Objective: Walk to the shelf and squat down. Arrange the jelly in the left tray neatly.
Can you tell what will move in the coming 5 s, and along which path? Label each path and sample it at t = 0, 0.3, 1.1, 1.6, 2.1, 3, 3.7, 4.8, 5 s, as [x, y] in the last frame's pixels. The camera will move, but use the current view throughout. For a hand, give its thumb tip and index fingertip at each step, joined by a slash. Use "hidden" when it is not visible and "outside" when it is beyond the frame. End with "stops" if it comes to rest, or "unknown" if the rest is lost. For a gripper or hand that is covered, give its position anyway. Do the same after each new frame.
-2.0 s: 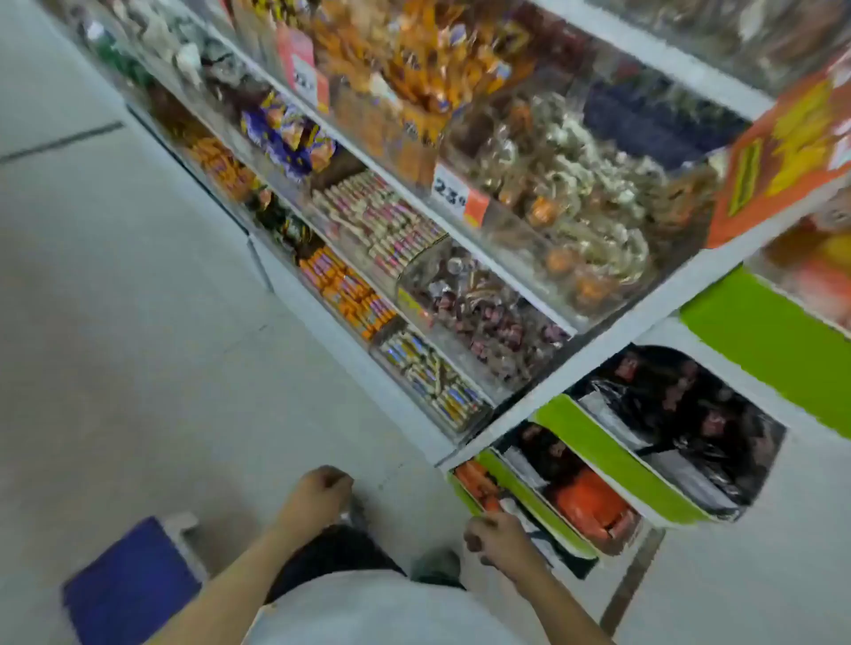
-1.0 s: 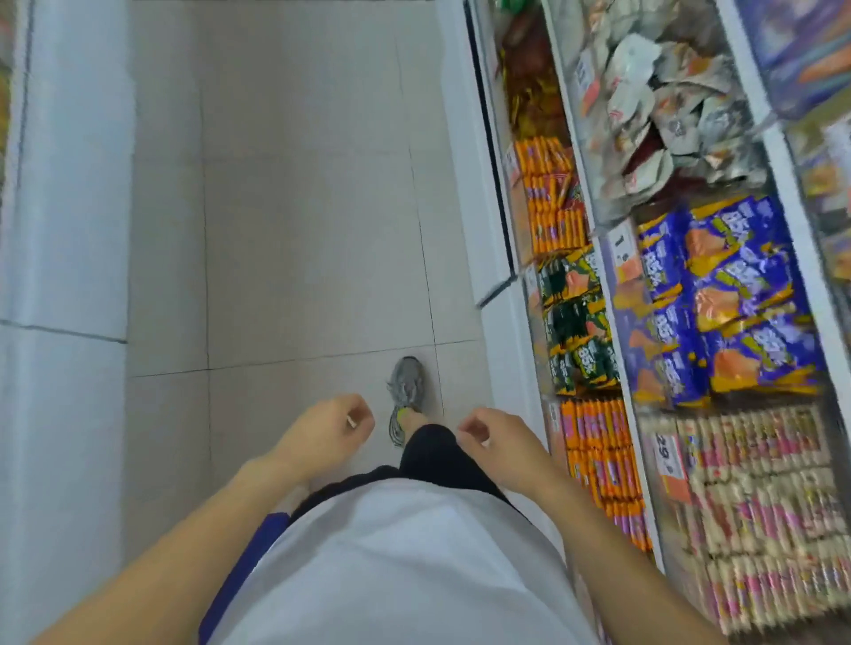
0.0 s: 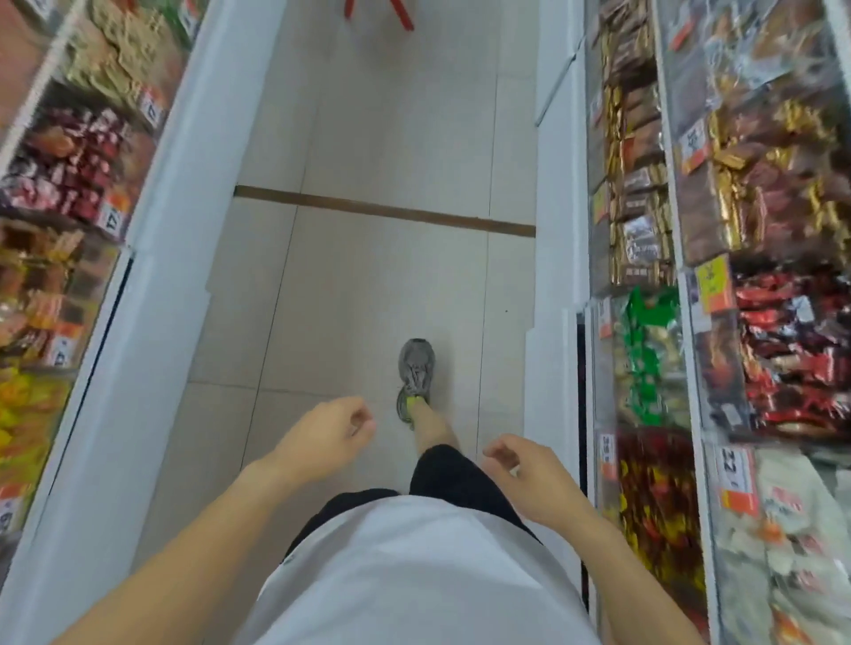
left hand: [371, 423]/[367, 428] [358, 209]/[358, 218] outside outside outside outside outside outside outside
right hand: [486, 459]/[483, 457] [442, 208]/[440, 210] outside outside outside outside outside outside outside

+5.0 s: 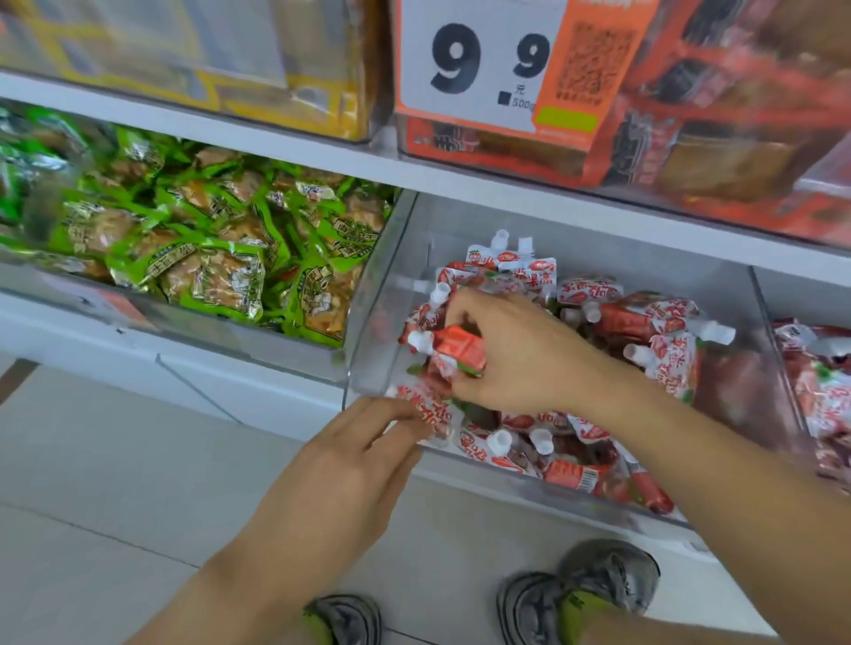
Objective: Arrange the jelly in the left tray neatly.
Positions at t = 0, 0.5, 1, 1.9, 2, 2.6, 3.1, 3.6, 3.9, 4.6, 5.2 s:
red and white jelly pouch: [455, 347] [422, 367] [421, 382] [418, 408] stops
red and white jelly pouch: hidden hidden hidden [521, 419] [513, 391] [406, 322] [372, 336] [338, 329] stops
red and white jelly pouch: hidden hidden hidden hidden hidden [454, 364] [459, 370] [439, 328] [422, 366] [441, 382] [414, 382]
left hand: [412, 447]/[424, 428] [399, 434]/[423, 423] [448, 408]/[452, 344] [510, 432]/[496, 342] [517, 421]/[504, 325] [431, 328]/[399, 292] [399, 334]/[364, 312] [360, 323]/[326, 307] [353, 321]/[320, 308] stops
right hand: [447, 379]/[457, 340] [406, 410]/[450, 369] [440, 405]/[424, 390] [556, 367]/[541, 406] [570, 349]/[532, 379] [459, 388]/[456, 321] [457, 394]/[423, 338] [435, 309]/[456, 298] [429, 396]/[420, 363] [444, 388]/[415, 358] [427, 388]/[421, 379]

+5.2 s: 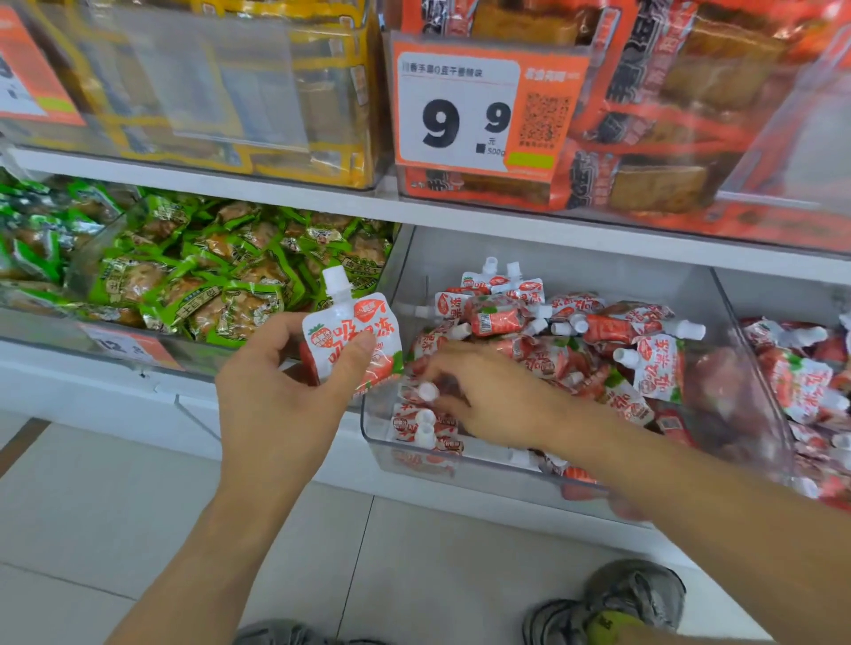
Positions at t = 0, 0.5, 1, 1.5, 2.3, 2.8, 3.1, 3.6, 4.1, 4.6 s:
red and white jelly pouch: [351, 342] [370, 339] [453, 348] [557, 356] [569, 361] [443, 327] [372, 323] [373, 325] [379, 319] [378, 317]
red and white jelly pouch: hidden hidden hidden [473, 366] [441, 376] [435, 374] stops
red and white jelly pouch: hidden hidden hidden hidden [480, 368] [480, 368] [480, 368] [480, 368] [469, 364] [453, 358]
left hand: [369, 334]/[342, 325] [384, 330]/[370, 315] [459, 354]/[452, 317] [478, 381]/[478, 305] [421, 358]/[458, 363] [465, 355]/[438, 296] [392, 340]/[361, 312] [399, 341]/[366, 315] [405, 335]/[370, 305] [406, 332]/[374, 303]
right hand: [435, 401]/[429, 393] [431, 398]/[418, 385] [458, 372]/[447, 321] [553, 354]/[582, 344] [567, 366]/[574, 347] [480, 311]/[461, 305] [458, 390]/[443, 327] [540, 346]/[544, 331] [481, 390]/[464, 339] [492, 361]/[492, 340]

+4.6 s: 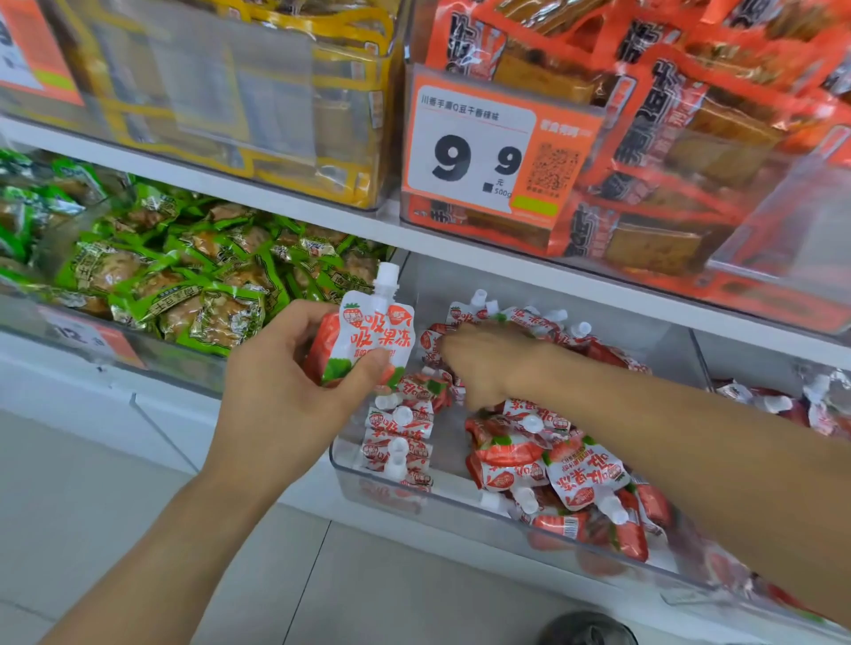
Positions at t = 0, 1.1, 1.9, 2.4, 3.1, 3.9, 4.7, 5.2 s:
red and white jelly pouch: [364, 340] [355, 345] [350, 342] [351, 337] [491, 337] [523, 349] [450, 328] [435, 338]
red and white jelly pouch: [432, 388] [425, 376] [413, 378] stops
red and white jelly pouch: hidden hidden hidden hidden [451, 344] [441, 352] [420, 364] [420, 364]
left hand: [390, 359]/[361, 326] [380, 362]/[351, 329] [378, 362]/[347, 325] [375, 356]/[343, 319] [427, 355]/[425, 299] [438, 350]/[431, 338] [427, 340]/[423, 323] [366, 382]/[371, 333]
right hand: [472, 395]/[474, 374] [427, 412]/[406, 347] [420, 382]/[402, 357] [435, 397]/[403, 368] [492, 350]/[490, 322] [514, 364]/[506, 335] [433, 341]/[434, 303] [434, 358]/[454, 339]

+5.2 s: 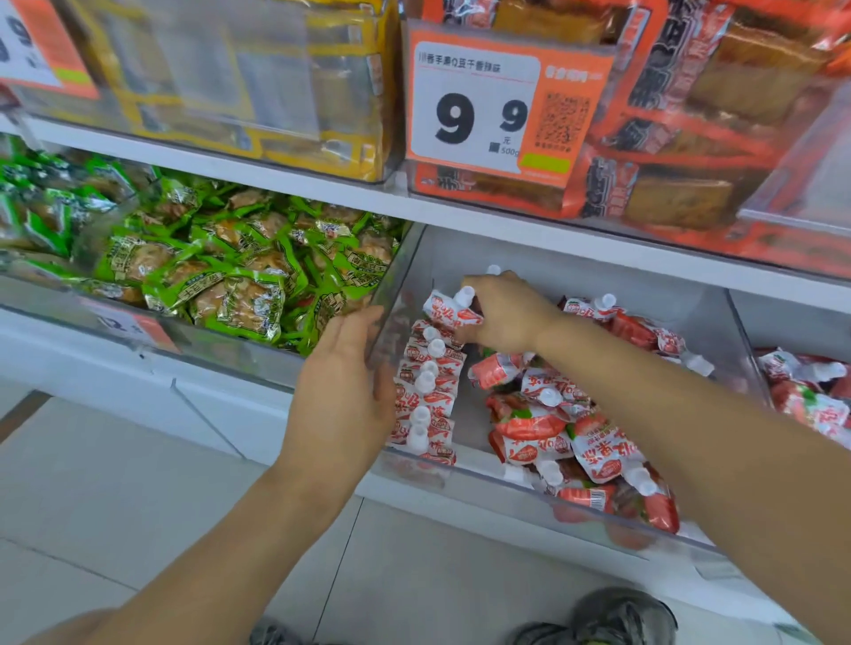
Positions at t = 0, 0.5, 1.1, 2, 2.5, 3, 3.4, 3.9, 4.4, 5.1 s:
red and white jelly pouch: hidden [479, 294] [476, 297] [447, 302] stops
red and white jelly pouch: [497, 370] [497, 370] [497, 370] [497, 370] [497, 370] [494, 362] [475, 271] [456, 292] stops
left hand: [383, 359]/[386, 310] [375, 356]/[388, 324] [377, 354]/[389, 329] [379, 352]/[392, 329] [386, 354]/[395, 333] [385, 355]/[390, 333] [386, 353]/[392, 334] [382, 355]/[391, 332] [387, 351]/[396, 336] [377, 354]/[384, 330]
right hand: [452, 335]/[472, 315] [473, 342]/[472, 331] [490, 291]/[488, 269] [432, 279]/[434, 287] [458, 280]/[480, 301] [504, 378]/[505, 346] [468, 285]/[486, 269] [474, 298]/[467, 290] [464, 295]/[457, 291] [496, 320]/[494, 304]

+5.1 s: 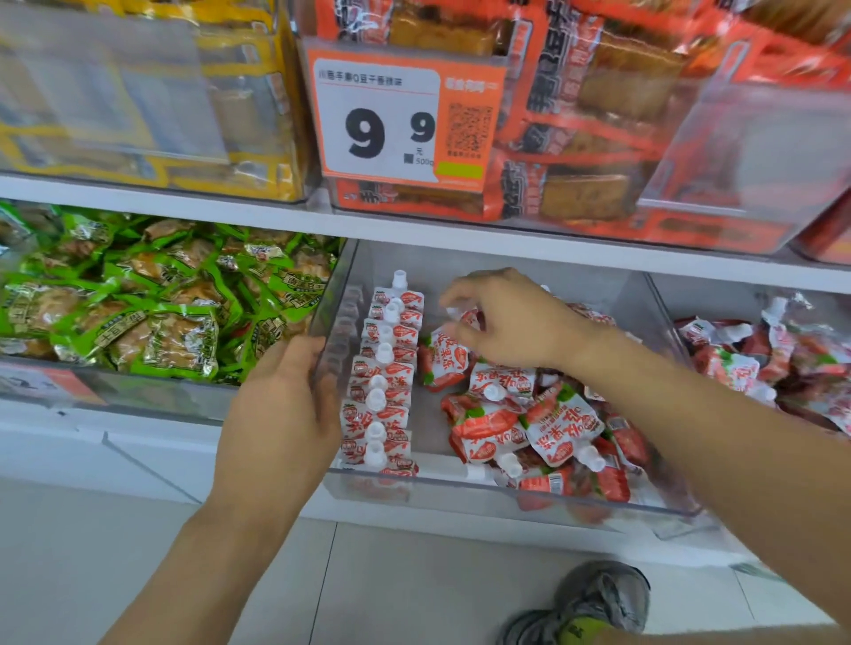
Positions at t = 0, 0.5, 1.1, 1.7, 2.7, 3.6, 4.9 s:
red and white jelly pouch: [484, 419] [484, 419] [488, 443] [444, 426] [438, 449] [442, 417] [453, 451]
red and white jelly pouch: hidden hidden [566, 433] [494, 440] [514, 460] [525, 422] [472, 475]
left hand: [325, 374]/[330, 349] [493, 393]/[496, 379] [490, 469]/[502, 402] [435, 436]/[473, 411] [466, 464]/[486, 442] [463, 397]/[468, 401] [490, 468]/[476, 457]
right hand: [443, 324]/[439, 308] [537, 443]/[506, 402] [576, 407]/[578, 349] [537, 461]/[519, 424] [519, 434]/[542, 445] [539, 404]/[538, 411] unknown

